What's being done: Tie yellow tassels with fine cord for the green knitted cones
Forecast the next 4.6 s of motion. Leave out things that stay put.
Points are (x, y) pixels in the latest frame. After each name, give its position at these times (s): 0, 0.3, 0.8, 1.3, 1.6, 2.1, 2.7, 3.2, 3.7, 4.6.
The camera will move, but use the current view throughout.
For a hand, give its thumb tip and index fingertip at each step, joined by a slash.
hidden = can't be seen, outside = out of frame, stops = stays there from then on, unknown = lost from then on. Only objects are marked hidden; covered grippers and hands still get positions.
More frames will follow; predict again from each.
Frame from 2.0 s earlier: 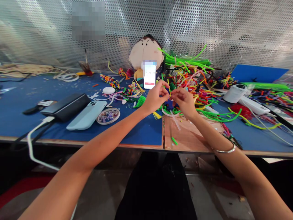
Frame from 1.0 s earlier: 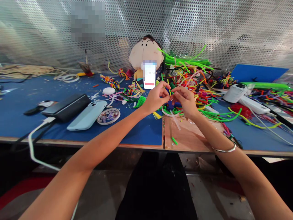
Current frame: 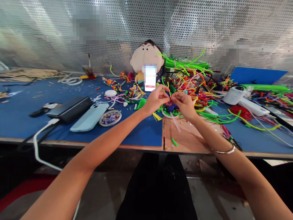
left hand: (169, 101)/(169, 92) (169, 100)/(168, 92) (168, 102)/(169, 94) (169, 102)/(169, 93) (169, 101)/(169, 93) (168, 101)/(168, 93) (168, 101)/(169, 93) (169, 101)/(170, 99) (169, 99)/(168, 102) (171, 98)/(168, 99)

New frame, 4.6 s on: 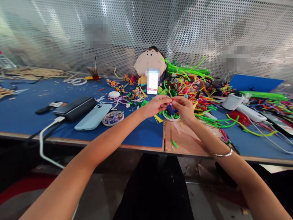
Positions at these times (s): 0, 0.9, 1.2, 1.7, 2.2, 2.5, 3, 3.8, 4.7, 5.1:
left hand: (173, 101)/(169, 103) (172, 103)/(171, 104) (172, 101)/(174, 102) (171, 104)/(173, 106) (170, 103)/(171, 104) (170, 103)/(170, 103) (169, 101)/(169, 102) (119, 104)/(122, 105) (119, 113)/(119, 115) (113, 113)/(115, 113)
right hand: (171, 102)/(171, 99) (171, 102)/(172, 104) (172, 104)/(172, 105) (171, 109)/(173, 108) (171, 106)/(173, 106) (168, 106)/(173, 105) (171, 102)/(173, 105) (173, 102)/(175, 104) (180, 97)/(183, 99) (184, 94)/(190, 98)

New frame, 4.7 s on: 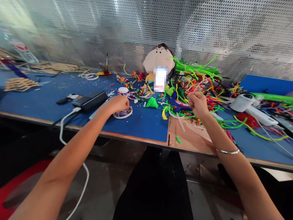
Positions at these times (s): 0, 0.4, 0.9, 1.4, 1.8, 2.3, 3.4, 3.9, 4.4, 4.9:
yellow tassel with fine cord: (164, 114) (165, 114) (165, 114) (165, 114) (165, 114) (165, 114) (166, 114) (168, 115) (184, 122) (184, 121)
small purple bead: hidden hidden hidden hidden hidden hidden hidden (136, 97) (184, 93) (181, 100)
left hand: (128, 108)/(127, 109) (122, 107)/(123, 108) (116, 107)/(118, 109) (115, 109)/(117, 111) (118, 108)/(119, 110) (122, 106)/(124, 107) (129, 108)/(127, 110) (137, 98)/(134, 98) (183, 92)/(183, 90) (180, 100)/(181, 98)
right hand: (187, 95)/(189, 97) (191, 92)/(197, 96) (194, 89)/(202, 95) (194, 90)/(202, 95) (194, 89)/(202, 94) (194, 89)/(200, 94) (195, 88)/(203, 94) (204, 81)/(211, 89) (205, 82)/(203, 84) (182, 104)/(182, 104)

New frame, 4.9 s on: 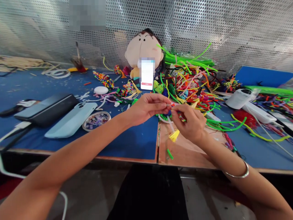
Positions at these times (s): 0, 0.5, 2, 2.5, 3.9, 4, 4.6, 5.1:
small purple bead: (170, 106) (170, 107) (171, 108) (171, 110) (167, 109) (167, 108) (171, 107) (171, 113)
left hand: (168, 106)/(169, 102) (171, 106)/(170, 109) (168, 110)/(172, 109) (167, 111)/(172, 113) (167, 110)/(166, 112) (167, 110)/(166, 111) (171, 107)/(171, 104) (173, 114)/(169, 109)

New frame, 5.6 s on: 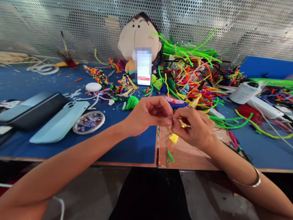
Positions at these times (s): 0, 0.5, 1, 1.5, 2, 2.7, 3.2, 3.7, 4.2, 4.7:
small purple bead: (171, 118) (171, 118) (171, 116) (171, 116) (171, 117) (170, 116) (170, 114) stops
right hand: (175, 116)/(174, 120) (174, 115)/(172, 119) (172, 115)/(172, 118) (172, 115)/(174, 121) (170, 116)/(176, 122) (172, 116)/(172, 119) (174, 115)/(171, 116) (174, 113)/(170, 116) (173, 115)/(171, 116) (172, 113)/(168, 115)

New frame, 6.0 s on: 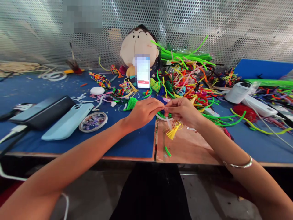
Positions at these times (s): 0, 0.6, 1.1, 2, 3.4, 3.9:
small purple bead: (164, 107) (164, 101) stops
right hand: (163, 108)/(166, 111) (163, 105)/(164, 107) (163, 105)/(164, 107) (165, 105)/(164, 107) (165, 106)/(161, 105) (166, 104)/(164, 106)

